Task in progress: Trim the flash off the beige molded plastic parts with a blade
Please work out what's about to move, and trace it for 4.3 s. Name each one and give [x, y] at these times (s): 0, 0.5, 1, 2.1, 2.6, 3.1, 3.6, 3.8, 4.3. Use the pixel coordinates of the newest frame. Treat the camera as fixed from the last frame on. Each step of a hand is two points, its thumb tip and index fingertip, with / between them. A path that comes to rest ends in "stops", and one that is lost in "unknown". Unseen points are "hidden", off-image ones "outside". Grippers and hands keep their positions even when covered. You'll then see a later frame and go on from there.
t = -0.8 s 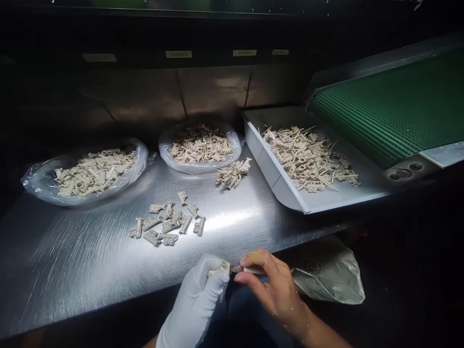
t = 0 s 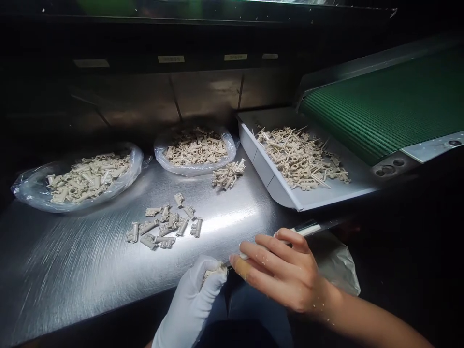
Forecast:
white-handled craft knife: [279, 240] [247, 265] [235, 262] [254, 266] [253, 264] [244, 248] [304, 242] [306, 247] [260, 249]
beige molded plastic part: [216, 274] [224, 272] [212, 266] [215, 268] [216, 268] [206, 262] [213, 266] [212, 266] [209, 267]
left hand: [221, 268]/[220, 286] [223, 260]/[224, 306] [226, 263]/[219, 263] [222, 266]/[224, 279] [224, 264]/[223, 282] [214, 260]/[220, 258] [218, 265]/[220, 278] [216, 264]/[222, 279] [207, 263]/[218, 253]
right hand: [246, 258]/[239, 262] [226, 270]/[221, 268] [236, 266]/[222, 242] [230, 271]/[219, 250] [230, 274]/[217, 254] [238, 251]/[225, 240] [239, 257]/[238, 262] [241, 260]/[241, 278] [238, 249]/[243, 258]

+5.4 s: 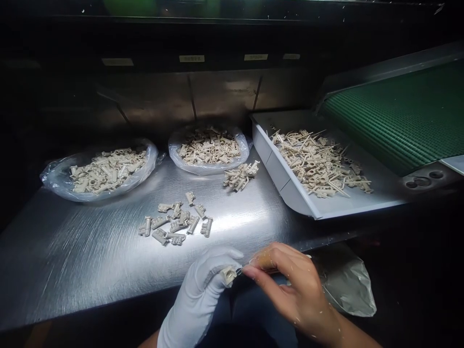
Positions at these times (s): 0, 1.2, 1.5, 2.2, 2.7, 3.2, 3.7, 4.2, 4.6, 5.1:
white-handled craft knife: [261, 265] [268, 294] [282, 258] [282, 255] [248, 274] [269, 275] [245, 269] [247, 266] [248, 263] [250, 259]
beige molded plastic part: [228, 276] [226, 260] [226, 258] [227, 258] [208, 248] [190, 239] stops
left hand: [228, 269]/[241, 267] [222, 260]/[233, 255] [221, 259]/[232, 251] [223, 258]/[233, 253] [192, 225]/[196, 212] [241, 259]/[238, 264] [240, 247]/[245, 278] [236, 246]/[238, 289] [231, 252]/[231, 290] [224, 248]/[235, 273]
right hand: [249, 266]/[253, 278] [264, 273]/[247, 282] [254, 259]/[245, 246] [260, 244]/[261, 254] [236, 263]/[234, 267] [243, 268]/[242, 261] [237, 283]/[228, 240] [236, 273]/[225, 245] [234, 280]/[227, 243] [247, 270]/[243, 230]

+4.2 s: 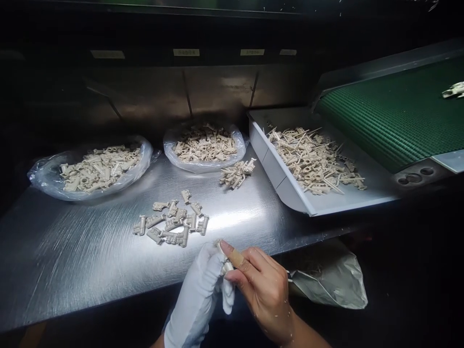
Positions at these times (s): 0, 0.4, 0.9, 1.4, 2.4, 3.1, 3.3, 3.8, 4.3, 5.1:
white-handled craft knife: [241, 263] [242, 260] [244, 257] [241, 266] hidden [270, 265] [268, 263] [266, 262] [263, 262] [318, 245]
beige molded plastic part: [225, 261] [227, 266] [223, 260] [229, 277] [228, 261] [224, 266] [224, 264] [227, 264] [225, 276] [215, 262]
left hand: [230, 243]/[232, 286] [226, 250]/[225, 288] [219, 246]/[230, 270] [229, 263]/[233, 295] [231, 263]/[229, 281] [226, 265]/[228, 273] [227, 264]/[225, 281] [228, 262]/[226, 290] [236, 278]/[226, 294] [218, 260]/[225, 257]
right hand: [230, 271]/[220, 243] [228, 278]/[221, 241] [241, 267]/[237, 227] [240, 273]/[227, 244] [240, 263]/[231, 238] [237, 263]/[228, 241] [238, 264]/[227, 243] [240, 267]/[227, 241] [239, 269]/[226, 247] [247, 249]/[249, 253]

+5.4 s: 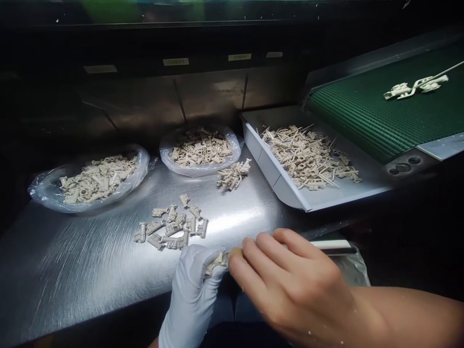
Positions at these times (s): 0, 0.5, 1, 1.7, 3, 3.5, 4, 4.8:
white-handled craft knife: [315, 247] [298, 248] [252, 257] [253, 269] [247, 268] [250, 264] [248, 260] [256, 259]
beige molded plastic part: [217, 263] [217, 271] [210, 273] [217, 281] [213, 273] [211, 274] [213, 268] [224, 275]
left hand: [220, 260]/[225, 257] [214, 267]/[216, 260] [218, 267]/[221, 278] [225, 280]/[224, 291] [218, 271]/[223, 281] [216, 268]/[219, 286] [217, 265]/[225, 272] [224, 259]/[225, 283]
right hand: [239, 258]/[240, 262] [239, 250]/[251, 265] [240, 257]/[243, 263] [239, 267]/[246, 273] [230, 267]/[237, 269] [231, 269]/[241, 270] [229, 262]/[238, 262] [231, 265]/[228, 247]

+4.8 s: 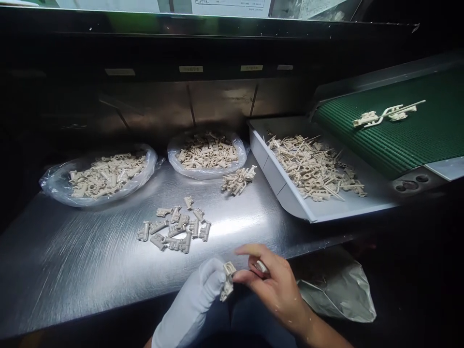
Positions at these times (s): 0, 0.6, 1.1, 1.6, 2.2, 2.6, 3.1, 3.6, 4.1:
white-handled craft knife: [261, 267] [236, 263] [236, 263] [237, 266] [255, 269] [252, 257] [236, 270] [260, 272] [257, 272]
beige molded plastic part: [228, 280] [218, 266] [217, 266] [220, 270] [217, 270] [220, 265] [221, 274] [223, 283] [228, 284]
left hand: [229, 264]/[228, 289] [223, 264]/[225, 264] [223, 262]/[228, 270] [224, 268]/[228, 274] [226, 268]/[227, 283] [224, 265]/[229, 265] [221, 271]/[234, 286] [221, 274]/[230, 287] [225, 278]/[232, 296]
right hand: [236, 270]/[233, 253] [235, 268]/[225, 241] [236, 269]/[225, 245] [236, 272]/[227, 241] [233, 275]/[220, 250] [236, 259]/[231, 251] [240, 270]/[226, 260] [241, 272]/[241, 280] [238, 275]/[242, 286]

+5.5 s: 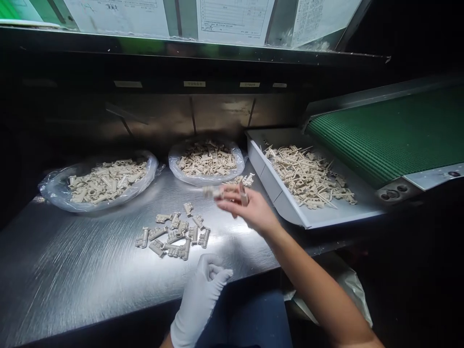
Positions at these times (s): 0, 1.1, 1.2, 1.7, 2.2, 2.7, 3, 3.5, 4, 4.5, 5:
white-handled craft knife: [242, 194] [268, 238] [258, 263] [260, 271] [259, 280] [272, 278] [264, 287] [285, 280] [254, 274] [267, 280] [249, 277]
tangled bunch of beige moldings: [240, 182] [243, 209] [243, 213] stops
beige branched plastic runner: hidden [231, 226] [223, 244] [237, 261] [239, 270] [261, 305] [250, 285] [351, 281] hidden hidden hidden
beige molded plastic part: hidden [231, 244] [230, 265] [244, 290] [246, 296] hidden hidden hidden [233, 300] [232, 294] hidden
beige molded plastic part: hidden [228, 206] [220, 224] [231, 239] [237, 244] [241, 284] [241, 281] [240, 275] [240, 270] [238, 270] hidden
left hand: [230, 266]/[222, 267] [222, 252]/[225, 257] [228, 254]/[229, 260] [235, 265]/[239, 282] [242, 267]/[242, 291] [248, 281]/[240, 276] [249, 279]/[251, 295] [232, 258]/[242, 275] [243, 259]/[250, 283] [236, 256]/[242, 282] unknown
right hand: [216, 205]/[216, 196] [243, 228]/[240, 226] [239, 253]/[234, 254] [247, 258]/[254, 282] [245, 263]/[250, 288] [258, 273]/[267, 289] [253, 273]/[251, 292] [289, 257]/[264, 256] [243, 285]/[239, 246] [243, 277]/[234, 249] [242, 279]/[232, 252]

